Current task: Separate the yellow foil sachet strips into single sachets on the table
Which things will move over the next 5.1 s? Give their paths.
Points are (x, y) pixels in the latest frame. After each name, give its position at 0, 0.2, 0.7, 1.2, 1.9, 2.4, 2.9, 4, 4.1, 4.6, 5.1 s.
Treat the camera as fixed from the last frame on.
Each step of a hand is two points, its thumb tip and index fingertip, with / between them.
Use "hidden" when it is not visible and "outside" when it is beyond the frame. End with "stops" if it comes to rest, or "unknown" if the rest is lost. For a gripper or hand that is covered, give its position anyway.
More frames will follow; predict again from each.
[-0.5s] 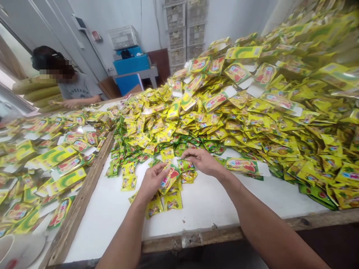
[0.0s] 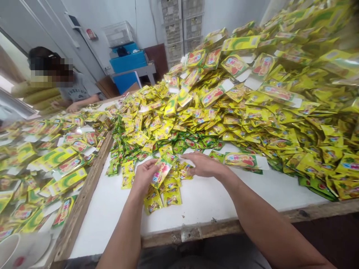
yellow-green printed carton: (242, 160) (242, 160) (242, 160) (242, 160) (242, 160) (242, 160) (205, 171) (165, 173) (162, 170) (169, 165) (163, 164)
yellow foil sachet: (186, 172) (184, 164) (175, 162) (169, 160) hidden hidden hidden hidden hidden hidden hidden
yellow foil sachet: hidden hidden hidden hidden hidden hidden hidden (191, 159) (186, 161) (183, 159) (180, 156)
left hand: (162, 164)/(160, 162) (161, 163)/(159, 162) (167, 168)/(166, 164) (170, 166)/(168, 159) (170, 165)/(168, 159) (166, 169)/(165, 164) (115, 167)/(103, 153) (163, 167)/(162, 164) (160, 163)/(161, 162) (174, 174)/(161, 157) (162, 169)/(162, 160)
right hand: (186, 171)/(181, 158) (184, 165)/(185, 159) (179, 161)/(179, 163) (176, 157)/(177, 157) (175, 161)/(174, 153) (178, 162)/(175, 149) (209, 171)/(206, 167) (187, 161)/(192, 161) (183, 160)/(188, 160) (175, 162)/(185, 161) (178, 156)/(187, 157)

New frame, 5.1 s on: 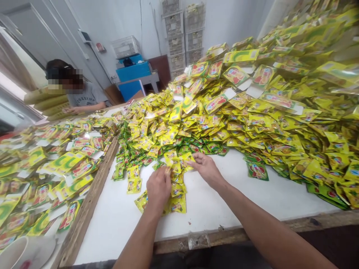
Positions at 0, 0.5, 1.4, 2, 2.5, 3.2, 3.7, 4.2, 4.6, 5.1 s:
yellow-green printed carton: (170, 169) (174, 179) (175, 181) (169, 181) (173, 181) (176, 184) (177, 181) (59, 165) hidden hidden
green foil sachet: hidden hidden (195, 159) (190, 157) (183, 169) (182, 169) hidden hidden hidden hidden
left hand: (169, 174)/(168, 165) (172, 171)/(171, 167) (175, 174)/(172, 170) (171, 173)/(167, 169) (174, 174)/(170, 171) (179, 177)/(175, 168) (178, 175)/(175, 166) (88, 159)/(74, 156) (146, 154)/(144, 154) (180, 162)/(177, 162)
right hand: (185, 161)/(193, 162) (185, 162)/(189, 164) (194, 159)/(191, 153) (195, 156)/(190, 152) (190, 167)/(181, 165) (182, 169)/(184, 163) (178, 172)/(178, 160) (192, 154)/(187, 151) (189, 134)/(185, 135) (176, 162)/(177, 162)

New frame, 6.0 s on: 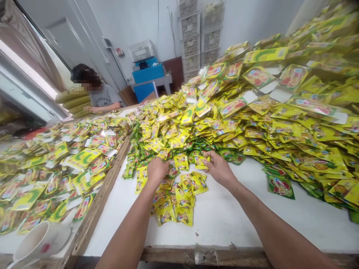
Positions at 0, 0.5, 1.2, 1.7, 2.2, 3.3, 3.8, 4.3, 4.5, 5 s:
yellow-green printed carton: (179, 138) (179, 138) (179, 138) (182, 134) (174, 146) (182, 167) (189, 174) (190, 182) (190, 181) (187, 181)
bunch of yellow and green sachets: (201, 161) (191, 163) (190, 172) (204, 158) (205, 158) (199, 165) (205, 155) (202, 168) (200, 166) (194, 167)
left hand: (170, 160)/(164, 166) (175, 163)/(170, 162) (190, 165)/(190, 162) (189, 142)/(185, 126) (163, 140)/(172, 136) (187, 170)/(178, 161) (191, 174)/(189, 168) (193, 179)/(194, 173) (191, 176)/(192, 170) (190, 176)/(190, 168)
right hand: (203, 159)/(201, 157) (193, 161)/(195, 159) (195, 166)/(187, 160) (201, 157)/(201, 158) (204, 157)/(203, 157) (194, 162)/(198, 158) (204, 155)/(205, 153) (201, 168)/(201, 164) (196, 161)/(203, 160) (195, 165)/(195, 163)

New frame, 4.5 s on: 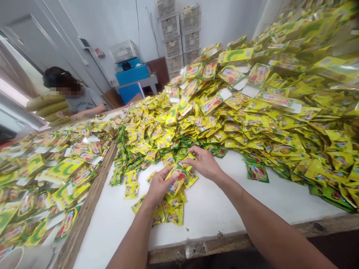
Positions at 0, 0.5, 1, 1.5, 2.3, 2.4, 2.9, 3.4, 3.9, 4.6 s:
yellow-green printed carton: (178, 179) (175, 180) (174, 179) (173, 182) (171, 187) (171, 185) hidden hidden hidden hidden
bunch of yellow and green sachets: (186, 164) (181, 166) (178, 164) hidden hidden hidden hidden hidden hidden hidden
green foil sachet: hidden hidden hidden hidden hidden hidden hidden (181, 153) (176, 164) (172, 164)
yellow foil sachet: hidden hidden hidden hidden hidden hidden hidden (161, 160) (165, 168) (165, 165)
left hand: (178, 175)/(180, 168) (177, 175)/(177, 167) (174, 172)/(174, 163) (174, 173)/(175, 166) (177, 177)/(177, 172) (173, 175)/(173, 171) (157, 156)/(156, 154) (159, 162)/(161, 155) (165, 168)/(163, 160) (170, 165)/(165, 163)
right hand: (182, 160)/(188, 158) (181, 163)/(181, 161) (182, 159)/(179, 156) (181, 165)/(181, 167) (172, 172)/(171, 165) (177, 163)/(178, 159) (183, 162)/(176, 154) (185, 150)/(185, 151) (174, 165)/(174, 159) (172, 165)/(174, 158)

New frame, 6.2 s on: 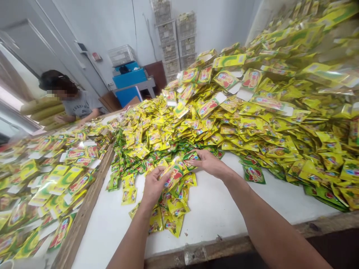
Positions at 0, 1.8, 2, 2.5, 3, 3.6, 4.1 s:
yellow-green printed carton: (181, 110) (181, 110) (181, 110) (181, 110) (181, 110) (184, 109) (173, 146)
bunch of yellow and green sachets: hidden hidden (170, 182) (171, 173) (176, 168) (190, 154) (186, 160)
left hand: (171, 172)/(171, 171) (102, 157)/(94, 157) (158, 178)/(151, 180) (170, 177)/(169, 171) (176, 164)/(173, 172) (182, 116)/(185, 104) (168, 137)/(167, 140)
right hand: (186, 162)/(186, 161) (173, 189)/(171, 177) (176, 184)/(172, 173) (174, 171)/(174, 167) (176, 169)/(175, 156) (186, 155)/(186, 152) (181, 160)/(180, 156)

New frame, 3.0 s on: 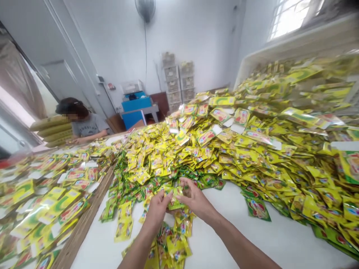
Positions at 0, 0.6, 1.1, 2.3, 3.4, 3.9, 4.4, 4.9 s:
yellow-green printed carton: (182, 137) (185, 137) (175, 173) (172, 213) (170, 217) (171, 210) (57, 184) hidden
bunch of yellow and green sachets: (177, 197) (191, 182) (187, 188) (179, 194) hidden hidden hidden hidden
left hand: (177, 192)/(173, 200) (183, 143)/(186, 133) (170, 164)/(170, 167) (174, 208)/(176, 198) (172, 207)/(176, 200) (173, 208)/(174, 203) (89, 178)/(78, 177) (168, 229)/(160, 228)
right hand: (177, 197)/(176, 182) (186, 183)/(186, 180) (182, 189)/(181, 183) (177, 192)/(177, 185) unknown

